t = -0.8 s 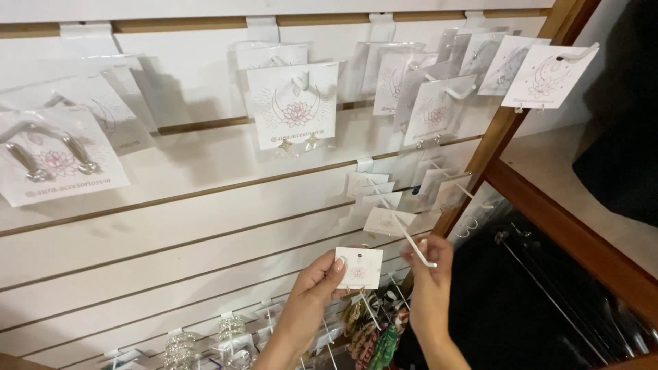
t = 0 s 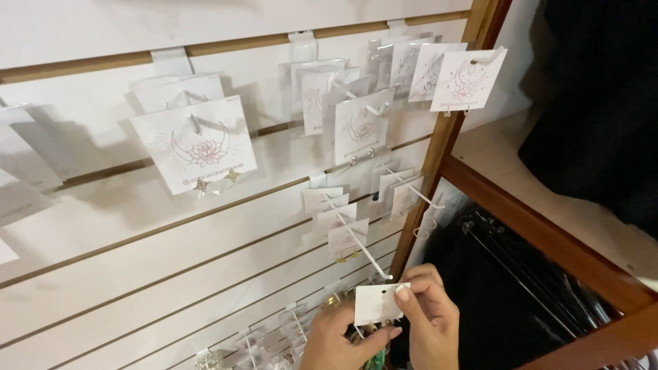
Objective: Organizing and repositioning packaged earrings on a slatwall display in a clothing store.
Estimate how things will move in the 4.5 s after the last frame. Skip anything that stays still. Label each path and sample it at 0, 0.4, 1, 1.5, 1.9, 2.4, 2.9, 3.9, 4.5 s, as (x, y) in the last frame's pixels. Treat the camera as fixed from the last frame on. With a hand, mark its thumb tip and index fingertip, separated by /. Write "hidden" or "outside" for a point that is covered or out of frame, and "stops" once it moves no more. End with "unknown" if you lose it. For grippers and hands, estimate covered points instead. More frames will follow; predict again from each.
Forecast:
white earring card with small gold earrings: (378, 304) (387, 307) (370, 260) (370, 265) (379, 273) stops
earring card in clear sleeve with yellow-gold earrings: (349, 237) (349, 237) (349, 237) (355, 241) (365, 253) (360, 259) stops
earring card with silver heart hoops: (407, 196) (407, 196) (407, 196) (407, 196) (407, 196) (407, 198) (433, 217) stops
white earring card in clear sleeve: (393, 187) (393, 187) (393, 187) (393, 187) (393, 187) (393, 187) (418, 208) stops
left hand: (396, 330)/(382, 308) (403, 337)/(384, 303) (362, 267)/(360, 273) (335, 255)/(331, 244) (353, 266)/(348, 253) (283, 280)/(294, 281) (272, 286)/(285, 288) (267, 281)/(285, 289) (287, 283)/(300, 291)
right hand: (399, 289)/(400, 299) (405, 285)/(403, 299) (387, 248)/(387, 257) (392, 252)/(384, 254) (421, 249)/(400, 259) (437, 179)/(431, 175) (432, 191)/(428, 195) (409, 168)/(399, 176) (462, 192)/(451, 180)

